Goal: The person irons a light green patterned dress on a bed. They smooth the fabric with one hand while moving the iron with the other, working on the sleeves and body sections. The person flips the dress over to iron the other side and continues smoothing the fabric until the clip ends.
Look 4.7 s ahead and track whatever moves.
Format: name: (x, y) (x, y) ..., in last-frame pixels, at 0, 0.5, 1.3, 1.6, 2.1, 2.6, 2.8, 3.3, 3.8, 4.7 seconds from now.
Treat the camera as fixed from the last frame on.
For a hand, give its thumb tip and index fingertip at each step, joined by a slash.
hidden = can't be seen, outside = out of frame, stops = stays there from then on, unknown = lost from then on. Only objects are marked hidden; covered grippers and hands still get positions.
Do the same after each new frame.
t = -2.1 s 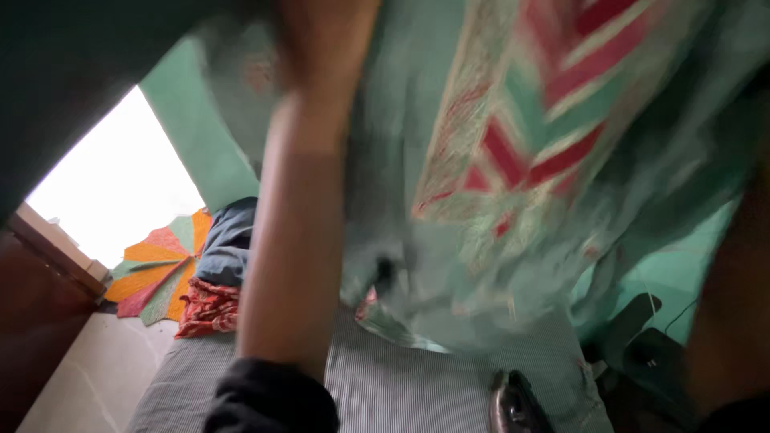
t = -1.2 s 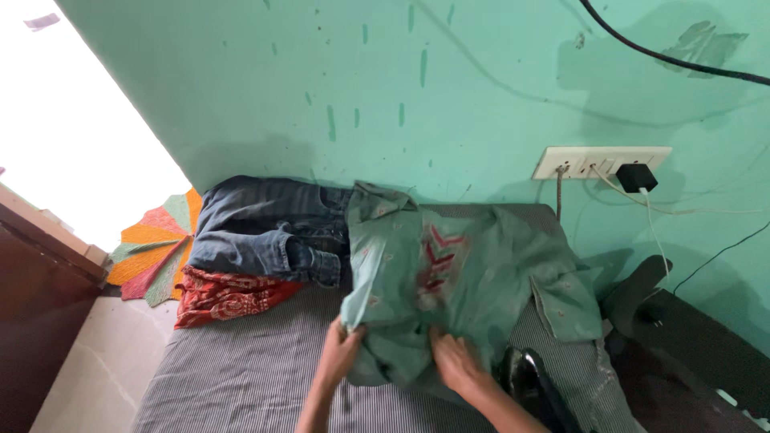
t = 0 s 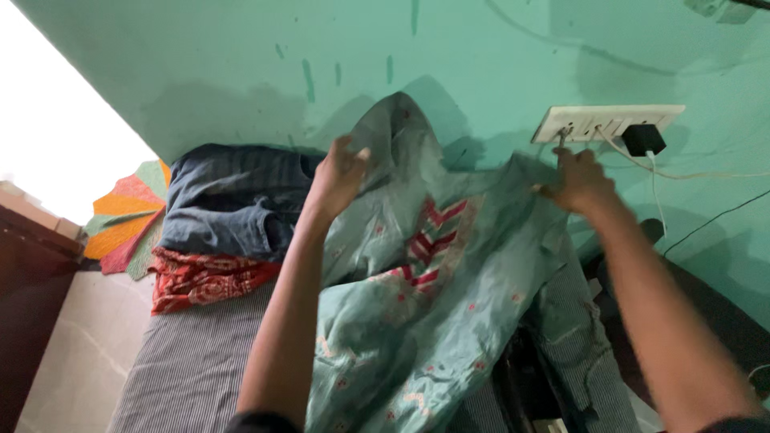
light green embroidered dress: (427, 283) (419, 300) (416, 309) (429, 297) (406, 305) (420, 320) (421, 320) (419, 310) (421, 313) (446, 305)
black clothes iron: (529, 387) (529, 387) (529, 387) (529, 387) (529, 387) (529, 387) (529, 387) (528, 392) (595, 324) (513, 237)
left hand: (363, 160)/(352, 147) (312, 365)/(319, 351) (369, 263)/(370, 258) (444, 256)/(417, 222) (464, 368)/(464, 338) (384, 239)/(356, 233) (388, 245)/(359, 224) (484, 345)/(483, 344) (498, 386)/(502, 371) (443, 262)/(425, 234)
right hand: (536, 192)/(559, 152) (371, 315)/(379, 278) (535, 253)/(552, 244) (538, 206)/(553, 210) (529, 276)/(536, 237) (514, 224)/(518, 203) (502, 219)/(509, 205) (529, 396)/(548, 370) (595, 300)/(600, 295) (526, 199)/(544, 207)

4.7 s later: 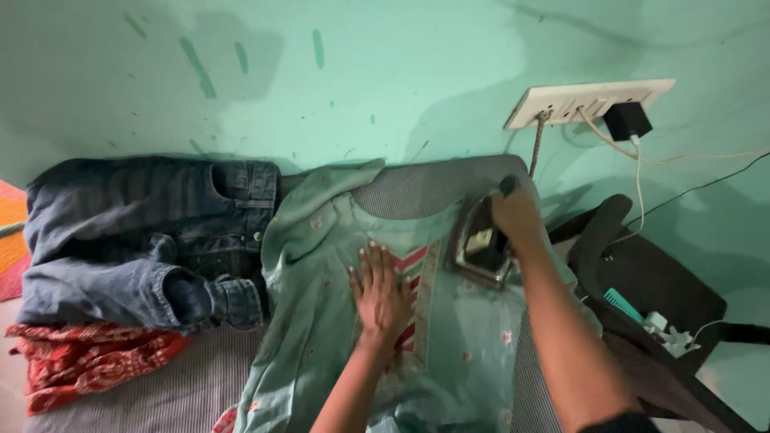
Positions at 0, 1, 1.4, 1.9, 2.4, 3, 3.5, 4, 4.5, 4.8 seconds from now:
light green embroidered dress: (415, 337) (422, 329) (421, 329) (422, 322) (414, 329) (415, 336) (416, 340) (410, 360) stops
black clothes iron: (484, 238) (480, 272) (489, 231) (483, 238) (464, 309) (463, 264) (463, 244) (495, 375) (500, 327) (514, 354)
right hand: (496, 189)/(516, 195) (484, 228)/(507, 228) (494, 190)/(513, 192) (490, 195)/(506, 200) (472, 272)/(494, 270) (472, 225)/(499, 221) (465, 202)/(485, 205) (502, 339)/(521, 344) (501, 293)/(519, 287) (522, 326)/(539, 319)

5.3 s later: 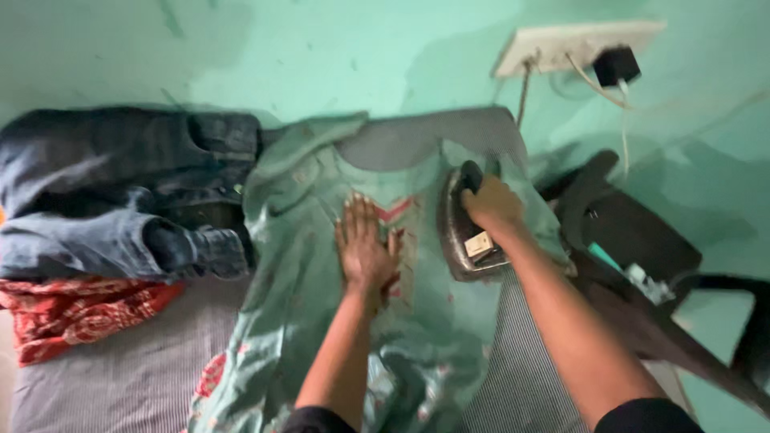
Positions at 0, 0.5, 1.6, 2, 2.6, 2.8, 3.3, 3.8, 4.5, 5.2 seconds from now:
light green embroidered dress: (391, 307) (372, 305) (379, 296) (377, 310) (371, 304) (377, 306) (380, 297) (380, 305) (378, 298) (374, 304)
black clothes iron: (472, 225) (488, 312) (464, 211) (498, 319) (448, 202) (464, 272) (437, 249) (452, 313) (381, 218) (394, 247)
left hand: (393, 230)/(364, 196) (397, 244)/(369, 203) (386, 247)/(342, 211) (383, 251)/(345, 217) (375, 251)/(338, 215) (365, 251)/(327, 215) (359, 249)/(322, 214) (355, 249)/(322, 217) (341, 241)/(319, 211) (321, 238)/(307, 206)
right hand: (464, 191)/(486, 186) (484, 280)/(496, 277) (454, 178)/(475, 176) (494, 300)/(501, 290) (438, 176)/(451, 174) (458, 251)/(471, 247) (430, 226)/(442, 222) (445, 290)/(450, 281) (368, 197)/(383, 190) (386, 223)/(399, 222)

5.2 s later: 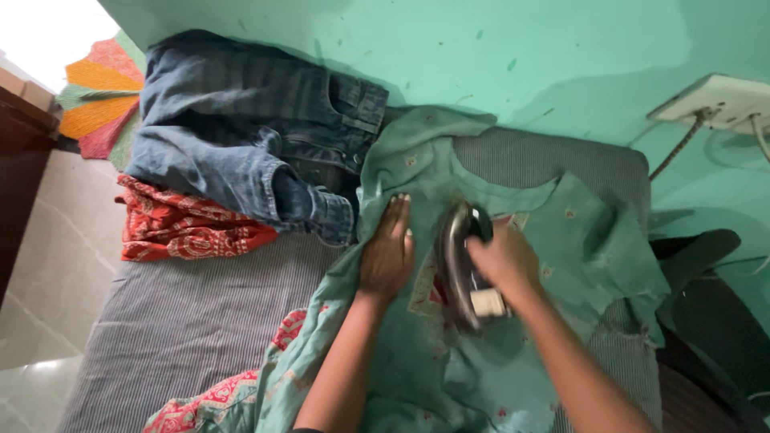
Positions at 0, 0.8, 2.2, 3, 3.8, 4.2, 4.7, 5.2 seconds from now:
light green embroidered dress: (439, 319) (446, 307) (449, 311) (450, 316) (449, 323) (438, 302) (452, 321) (455, 321)
black clothes iron: (472, 267) (464, 212) (498, 326) (505, 315) (481, 259) (467, 380) (461, 246) (441, 244)
left hand: (407, 233)/(404, 197) (405, 231)/(401, 197) (454, 243)/(452, 212) (451, 246)/(446, 213) (416, 223)/(416, 193) (397, 212)/(408, 193) (408, 254)/(413, 218) (377, 227)/(385, 201)
right hand: (473, 241)/(484, 243) (463, 181)/(475, 180) (505, 296)/(528, 297) (516, 279)/(537, 271) (482, 218)/(501, 215) (461, 358)/(482, 331) (471, 204)/(487, 207) (444, 196)/(460, 201)

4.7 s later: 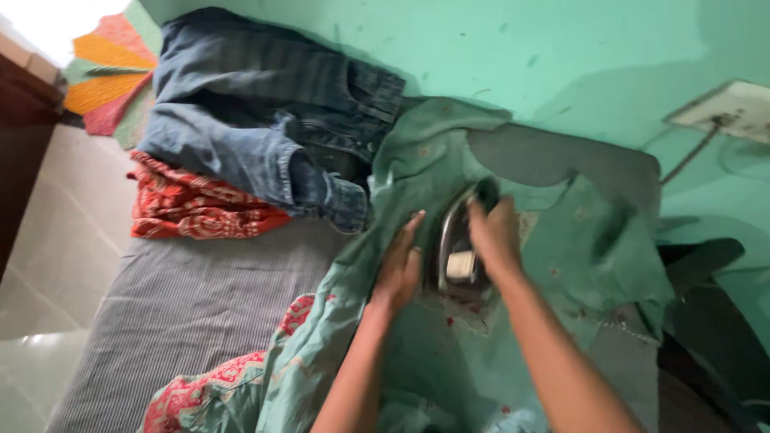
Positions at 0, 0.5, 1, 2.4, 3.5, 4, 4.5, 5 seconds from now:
light green embroidered dress: (455, 315) (457, 316) (458, 307) (464, 309) (461, 313) (449, 321) (451, 309) (437, 305)
black clothes iron: (464, 243) (444, 242) (461, 203) (518, 202) (546, 237) (568, 393) (530, 395) (579, 406)
left hand: (412, 250)/(418, 214) (383, 223)/(390, 197) (388, 223)/(393, 186) (455, 250)/(441, 214) (458, 249)/(444, 213) (450, 254)/(439, 220) (436, 252)/(435, 226) (500, 358)/(479, 296)
right hand: (475, 202)/(491, 204) (449, 193)/(464, 198) (473, 156)/(479, 166) (519, 166)/(534, 163) (556, 203)/(572, 201) (567, 362)/(577, 340) (523, 374)/(525, 339) (598, 374)/(636, 352)

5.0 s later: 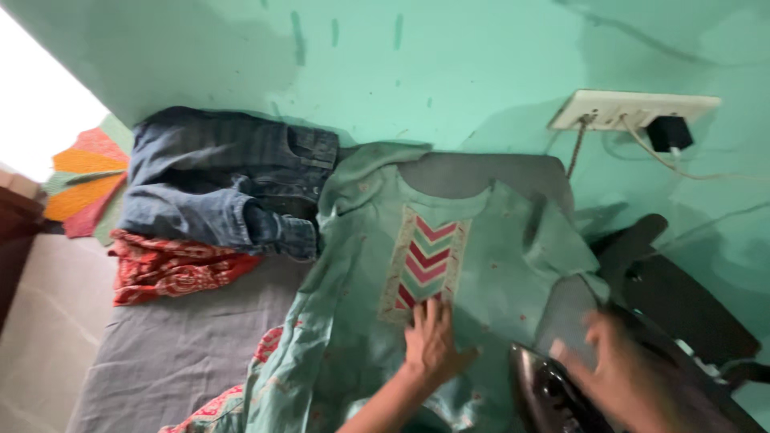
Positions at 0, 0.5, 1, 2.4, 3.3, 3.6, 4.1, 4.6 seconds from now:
light green embroidered dress: (407, 313) (420, 313) (470, 319) (435, 315) (441, 348) (438, 355) (440, 340) (465, 338)
black clothes iron: (547, 395) (547, 395) (547, 395) (547, 395) (608, 369) (505, 332) (436, 258) (419, 311)
left hand: (470, 351)/(442, 298) (397, 314)/(393, 302) (404, 301)/(394, 295) (352, 289)/(337, 280) outside (387, 327)/(380, 312) (351, 319)/(325, 310) (362, 327)/(353, 308)
right hand: (559, 349)/(589, 323) (513, 214)/(516, 208) (623, 252)/(636, 229) outside/(441, 388) (610, 341)/(622, 323) (492, 302)/(504, 288) (430, 223)/(447, 218) (420, 280)/(437, 275)

